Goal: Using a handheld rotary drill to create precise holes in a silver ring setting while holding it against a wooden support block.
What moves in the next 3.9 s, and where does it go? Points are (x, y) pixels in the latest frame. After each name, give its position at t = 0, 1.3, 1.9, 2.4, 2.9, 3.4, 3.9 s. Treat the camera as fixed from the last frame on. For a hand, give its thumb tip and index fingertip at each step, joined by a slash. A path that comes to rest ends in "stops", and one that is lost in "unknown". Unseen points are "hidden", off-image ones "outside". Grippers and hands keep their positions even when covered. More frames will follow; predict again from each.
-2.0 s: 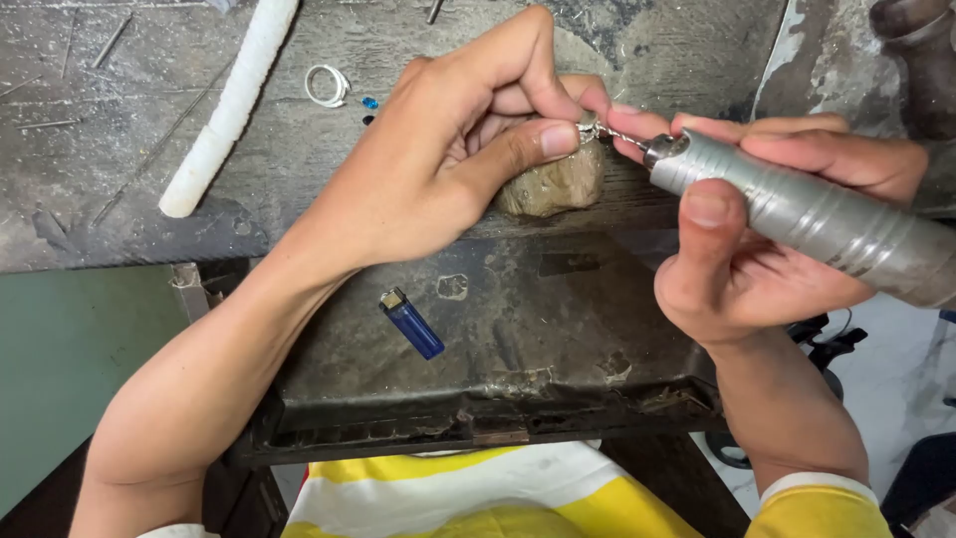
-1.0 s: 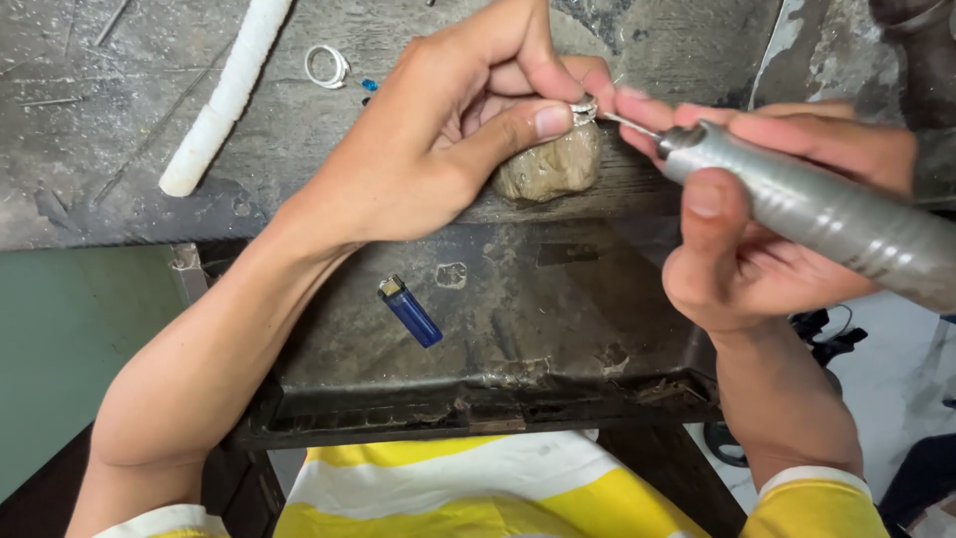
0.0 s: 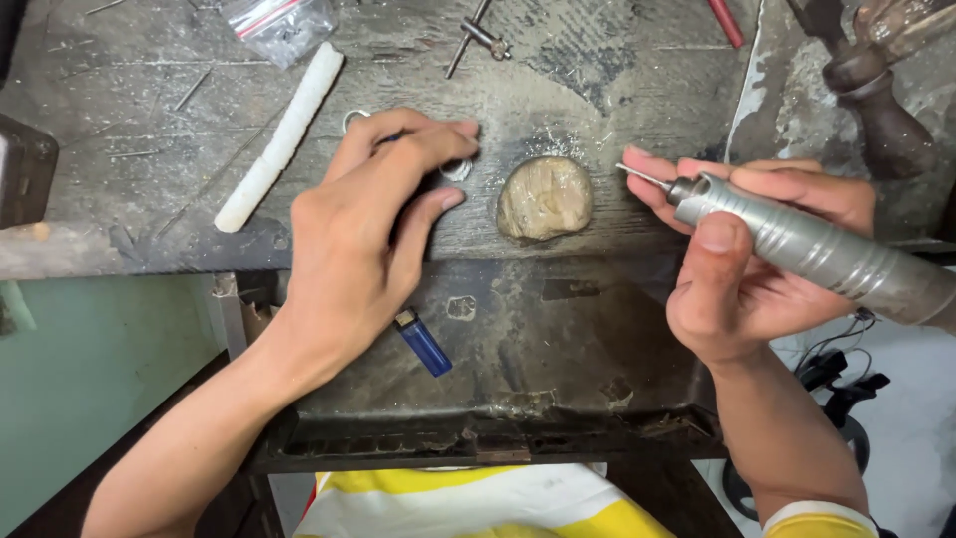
silver rotary drill handpiece: (799, 244) (692, 310) (774, 251) (792, 228) (791, 233) (776, 230) (783, 229)
silver ring setting: (456, 167) (454, 163) (454, 163) (508, 163) (560, 163) (563, 163) (565, 146)
white wax candle stick: (285, 138) (491, 277) (230, 142) (168, 116) stops
left hand: (451, 178)/(468, 149) (488, 290)/(499, 269) (229, 159)/(205, 121) (452, 183)/(491, 143) (548, 160)/(577, 142) (555, 176)/(561, 165) (559, 151)/(586, 120)
right hand: (714, 205)/(753, 171) (604, 310)/(617, 264) (713, 244)/(734, 197) (739, 228)/(765, 182) (723, 218)/(738, 187) (712, 213)/(737, 181) (718, 213)/(748, 177)

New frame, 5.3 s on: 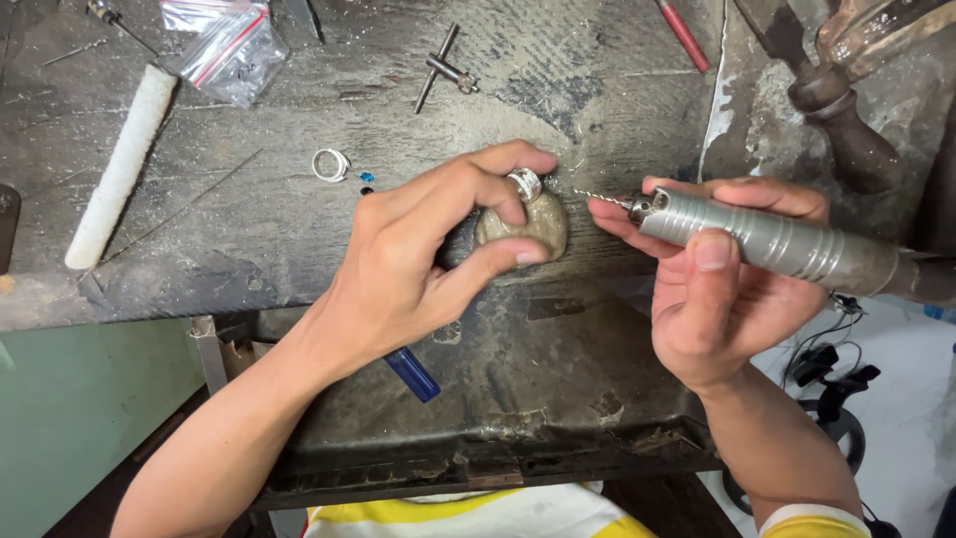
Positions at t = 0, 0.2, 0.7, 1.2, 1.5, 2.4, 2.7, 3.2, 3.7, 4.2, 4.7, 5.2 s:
silver rotary drill handpiece: (769, 242) (773, 243) (741, 250) (732, 255) (733, 246) (733, 245) (730, 248) (727, 253) (727, 255) (726, 262) (726, 259) (726, 251)
silver ring setting: (524, 184) (523, 193) (533, 195) (539, 191) stops
left hand: (543, 246)/(510, 226) (505, 197)/(502, 192) (526, 202)/(548, 180) (530, 205)/(521, 200) (527, 199)/(514, 198) (521, 192)/(499, 197) stops
right hand: (705, 226)/(719, 192) (706, 229)/(728, 191) (676, 240)/(711, 194) (662, 239)/(695, 202) (657, 223)/(690, 196) (654, 221)/(687, 197) (653, 222)/(669, 202) (652, 227)/(687, 197) (658, 226)/(671, 204) (653, 227)/(675, 203) (634, 224)/(679, 200) (638, 211)/(667, 193)

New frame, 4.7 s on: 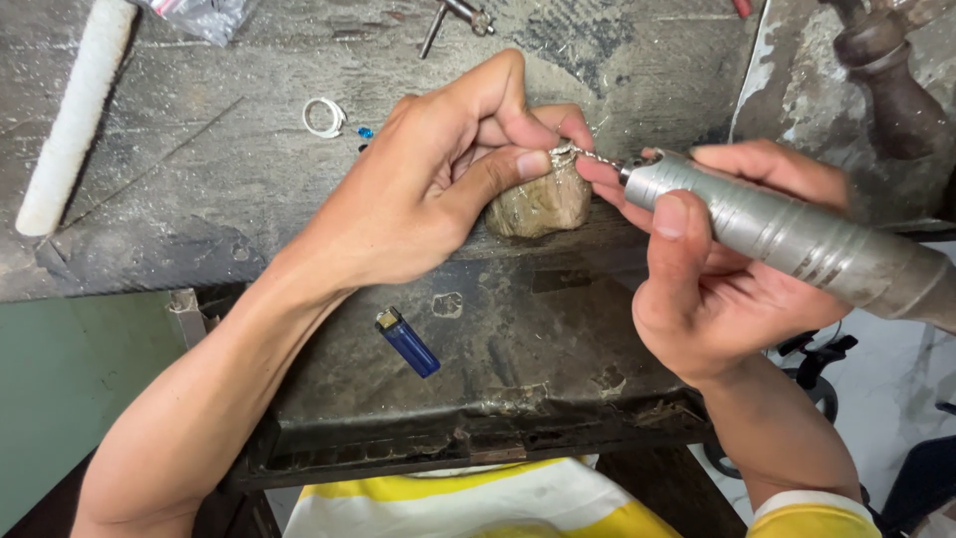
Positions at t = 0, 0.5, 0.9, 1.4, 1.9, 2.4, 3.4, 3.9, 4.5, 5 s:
silver rotary drill handpiece: (781, 229) (779, 219) (778, 225) (774, 226) (773, 226) (772, 224) (770, 220) (775, 219) (772, 220) (767, 213)
right hand: (676, 188)/(726, 161) (681, 173)/(710, 154) (681, 179)/(706, 153) (673, 188)/(702, 152) (663, 188)/(707, 150) (658, 179)/(701, 152) (649, 182)/(696, 151) (680, 184)/(703, 148) (653, 193)/(696, 141) (647, 181)/(689, 141)

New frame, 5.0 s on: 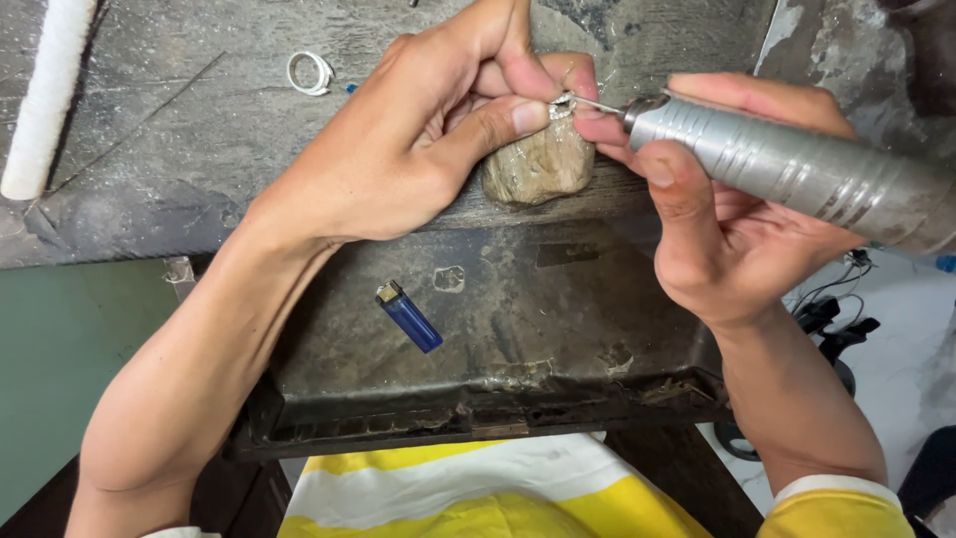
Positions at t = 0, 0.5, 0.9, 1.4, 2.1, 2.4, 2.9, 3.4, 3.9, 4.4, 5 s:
silver rotary drill handpiece: (789, 166) (782, 162) (795, 168) (846, 169) (867, 155) (863, 150) (846, 145) (838, 142) (826, 160) (829, 145) (874, 110)
silver ring setting: (562, 108) (560, 107) (560, 106) (563, 105) (560, 101) (558, 91) (567, 93) (569, 91) (571, 90) (568, 91) (554, 89)
left hand: (544, 103)/(526, 110) (542, 103)/(525, 105) (548, 97)/(523, 104) (548, 93)/(532, 94) (542, 79)/(548, 79) (541, 58)/(558, 64) (546, 41)/(588, 63) (551, 53)/(593, 58) (552, 54)/(591, 58) (548, 60)/(587, 58) (543, 87)/(566, 63)
right hand: (655, 134)/(703, 88) (648, 128)/(704, 89) (655, 142)/(701, 90) (756, 143)/(804, 70) (792, 132)/(864, 50) (788, 134)/(851, 49) (791, 136)/(846, 50) (788, 138)/(843, 51) (753, 152)/(805, 77) (756, 135)/(802, 59) (907, 115)/(838, 64)

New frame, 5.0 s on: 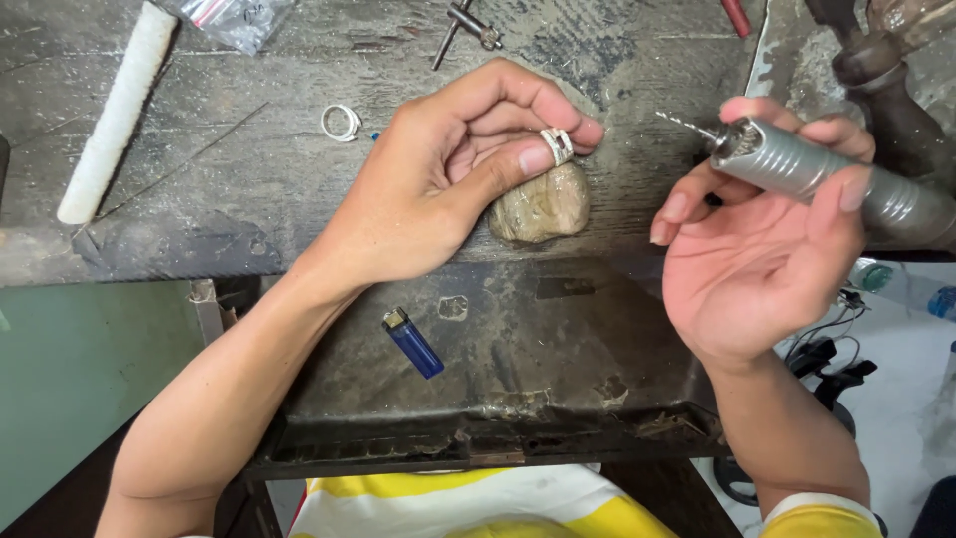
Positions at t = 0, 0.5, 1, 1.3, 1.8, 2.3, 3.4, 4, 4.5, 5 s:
silver rotary drill handpiece: (829, 176) (838, 182) (846, 188) (830, 184) (822, 212) (726, 293) (816, 202) (809, 193) (812, 190) (815, 185)
silver ring setting: (557, 145) (529, 151) (477, 142) (474, 141) (474, 141) (474, 141) (474, 141) (474, 141) (474, 141) hidden
white wax candle stick: (119, 114) (119, 114) (119, 114) (119, 114) (112, 90) (494, 289) (57, 64) stops
thin wire saw blade: (185, 161) (185, 161) (185, 161) (185, 161) (185, 161) (185, 161) (185, 212) (272, 319) hidden hidden
left hand: (548, 148)/(568, 129) (535, 173)/(524, 152) (465, 167)/(487, 154) (469, 308)/(495, 273) (112, 88)/(87, 105) (497, 295)/(508, 273) (181, 185)/(131, 141) (236, 359)/(233, 317) (294, 334)/(271, 307) (442, 177)/(488, 116)
right hand: (854, 183)/(800, 136) (837, 177)/(798, 141) (837, 177)/(796, 145) (829, 177)/(791, 141) (751, 217)/(800, 175) (643, 298)/(684, 253) (824, 213)/(820, 162) (826, 195)/(824, 149) (825, 190)/(821, 147) (792, 178)/(811, 143)

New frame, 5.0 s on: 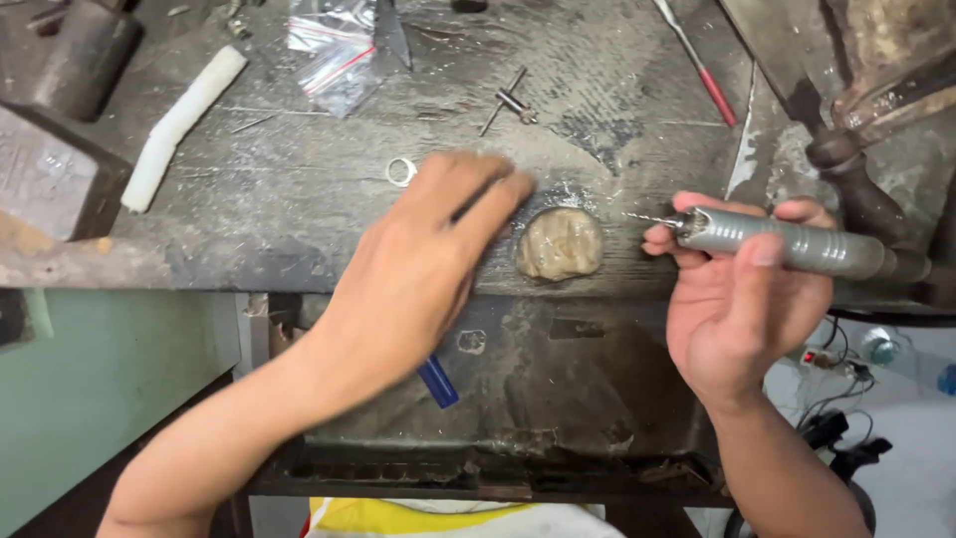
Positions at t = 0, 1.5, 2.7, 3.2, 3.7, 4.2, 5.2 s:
silver rotary drill handpiece: (784, 244) (761, 261) (747, 273) (744, 285) (741, 283) (746, 283) (741, 269)
left hand: (481, 217)/(522, 174) (572, 220)/(590, 204) (579, 213)/(546, 215) stops
right hand: (764, 237)/(780, 211) (703, 245)/(743, 217) (675, 240)/(688, 212) (659, 242)/(684, 219) (652, 240)/(677, 218) (660, 240)/(689, 218) (653, 235)/(698, 214)

